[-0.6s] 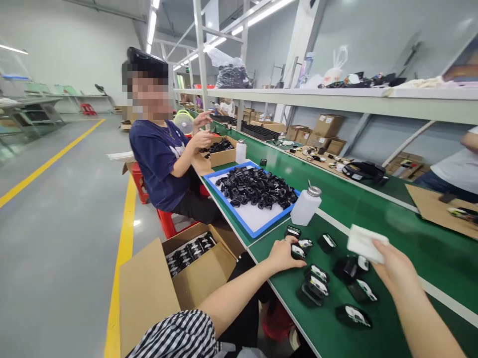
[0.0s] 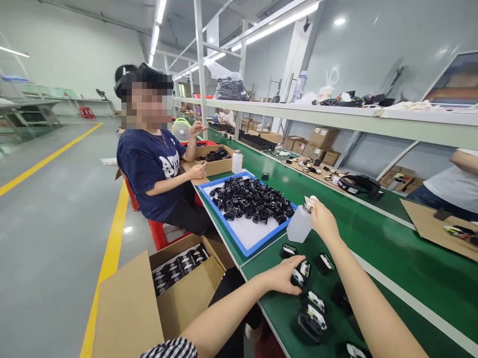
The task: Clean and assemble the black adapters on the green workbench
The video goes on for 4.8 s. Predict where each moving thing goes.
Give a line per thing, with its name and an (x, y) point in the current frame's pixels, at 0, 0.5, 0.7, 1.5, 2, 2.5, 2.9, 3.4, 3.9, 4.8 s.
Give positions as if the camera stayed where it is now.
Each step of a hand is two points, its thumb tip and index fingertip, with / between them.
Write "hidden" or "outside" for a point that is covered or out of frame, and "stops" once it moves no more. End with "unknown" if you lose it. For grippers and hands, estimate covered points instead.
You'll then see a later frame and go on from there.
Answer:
left hand: (300, 295)/(303, 256) (299, 292)/(315, 270) (298, 293)/(316, 271) (295, 298)/(286, 256) (295, 299)/(285, 262) (292, 298)/(286, 263) (290, 294)/(284, 262) stops
right hand: (311, 207)/(304, 200) (309, 208)/(303, 201) (309, 207)/(302, 202) (309, 207)/(303, 201) (309, 208)/(304, 203) (310, 209)/(304, 202) (319, 201)/(313, 197) (315, 205)/(308, 199) (313, 204)/(307, 198) (311, 216)/(302, 206)

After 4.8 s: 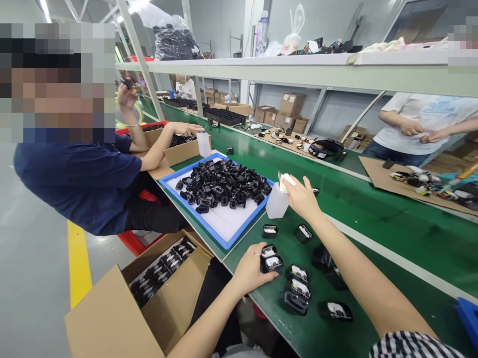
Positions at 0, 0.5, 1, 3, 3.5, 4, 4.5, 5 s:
white cleaning cloth: (287, 181) (331, 192) (335, 200) (272, 171) (387, 272) (411, 313) (387, 330) (382, 334)
black adapter housing: (321, 259) (321, 259) (321, 259) (321, 259) (321, 259) (328, 257) (309, 252) (293, 247)
black adapter housing: hidden (322, 201) hidden hidden (392, 260) (378, 280) stops
left hand: (275, 274)/(267, 244) (273, 273)/(267, 245) (273, 271)/(262, 235) unknown
right hand: (289, 192)/(279, 183) (330, 185)/(330, 187) (332, 193)/(330, 195) (269, 170)/(270, 169) (384, 274)/(378, 276) (423, 309)/(408, 300) (394, 322)/(380, 315) (302, 309)/(311, 292)

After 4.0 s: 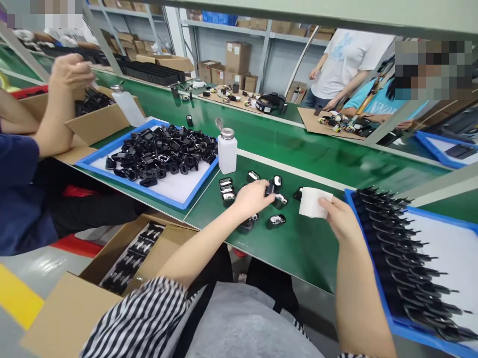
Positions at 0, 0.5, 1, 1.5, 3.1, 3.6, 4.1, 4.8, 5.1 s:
white cleaning cloth: (314, 203) (305, 220) (302, 225) stops
black adapter housing: (269, 189) (257, 190) (244, 192) stops
black adapter housing: (246, 225) (246, 225) (244, 224) (250, 237) (253, 218) stops
black adapter housing: (190, 120) (190, 120) (190, 120) (190, 120) (190, 120) (190, 120) (190, 120) (266, 142) (267, 161)
black two-pin plug cap: hidden hidden hidden hidden hidden (171, 170) (206, 187) (205, 220) (200, 183)
left hand: (270, 196)/(266, 189) (276, 187)/(268, 188) (242, 219)/(245, 209) (251, 244)/(240, 213) (197, 214)/(197, 214) (174, 175)/(172, 167) (206, 185)/(208, 177) (207, 219)/(204, 212) (203, 180)/(195, 170)
right hand: (318, 197)/(313, 196) (307, 214)/(302, 214) (252, 230)/(259, 217) (266, 234)/(258, 220) unknown

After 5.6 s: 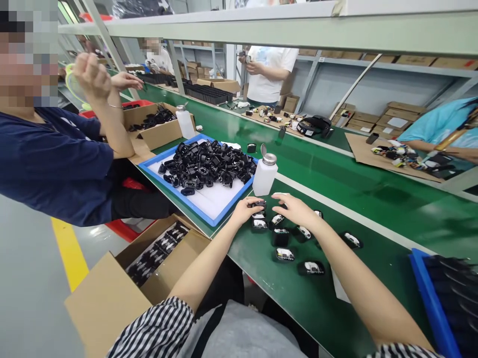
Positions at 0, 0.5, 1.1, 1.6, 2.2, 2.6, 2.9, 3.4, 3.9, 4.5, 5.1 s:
black adapter housing: (252, 148) (252, 148) (252, 148) (252, 148) (252, 148) (252, 148) (252, 148) (252, 148) (310, 174) (272, 204) (276, 202)
black two-pin plug cap: hidden hidden hidden hidden hidden hidden hidden (206, 182) (205, 186) (225, 213) (258, 207)
left hand: (263, 208)/(264, 201) (253, 207)/(254, 198) (264, 213)/(252, 198) (258, 211)/(254, 200) (255, 211)/(257, 204) (254, 211)/(256, 204) (254, 214)/(254, 207) (206, 185)/(204, 182) (205, 191)/(204, 183) (223, 195)/(231, 200) (249, 214)/(252, 202)
right hand: (275, 209)/(271, 198) (258, 205)/(252, 200) (258, 197)/(256, 197) (256, 204)/(255, 201) (258, 210)/(255, 204) (259, 209)/(254, 205) (257, 210)/(254, 206) (320, 179)/(321, 166) (306, 181)/(308, 176) (276, 202)/(274, 190) (267, 211)/(262, 207)

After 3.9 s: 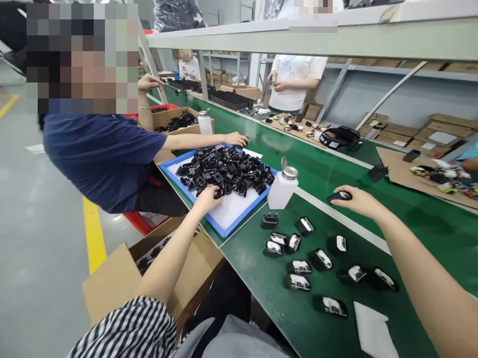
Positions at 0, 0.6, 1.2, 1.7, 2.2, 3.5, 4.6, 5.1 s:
black adapter housing: (278, 239) (278, 239) (278, 239) (278, 241) (279, 240) (280, 238) (278, 232) (272, 225)
black adapter housing: (340, 197) (291, 224) (294, 219) stops
black two-pin plug cap: (219, 193) (238, 226) (273, 224) (280, 236) (281, 231) (280, 234) (277, 228) (271, 221)
left hand: (219, 198)/(219, 190) (237, 206)/(245, 212) (263, 230)/(267, 217) (273, 246)/(275, 229) (281, 254)/(279, 236) (277, 245)/(273, 236) (203, 200)/(203, 193) (210, 196)/(211, 191)
right hand: (329, 199)/(331, 193) (293, 219)/(291, 205) (283, 229)/(278, 224) (284, 238)/(282, 235) (283, 232)/(284, 232) (282, 240)/(277, 235) (286, 239)/(278, 218) (276, 231)/(274, 215)

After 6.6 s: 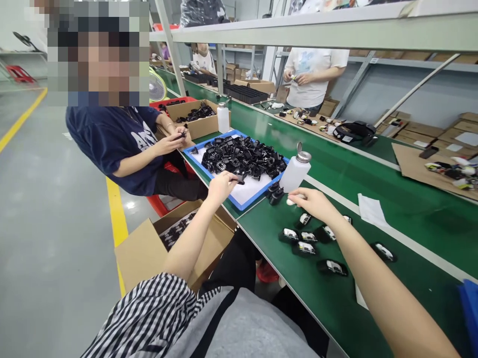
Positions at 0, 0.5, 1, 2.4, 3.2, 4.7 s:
black adapter housing: (289, 236) (289, 234) (284, 224) (281, 209) stops
black two-pin plug cap: (239, 179) (291, 222) (285, 220) (283, 205) stops
black two-pin plug cap: hidden hidden hidden (237, 177) hidden (303, 249)
left hand: (236, 181)/(238, 181) (288, 242)/(286, 222) (286, 230)/(285, 217) (238, 184)/(233, 177) (250, 184)/(251, 181) (305, 262)/(303, 243)
right hand: (289, 195)/(287, 197) (295, 225)/(293, 222) (288, 225)/(284, 218) (297, 205)/(296, 200) (319, 211)/(312, 206) (310, 255)/(306, 250)

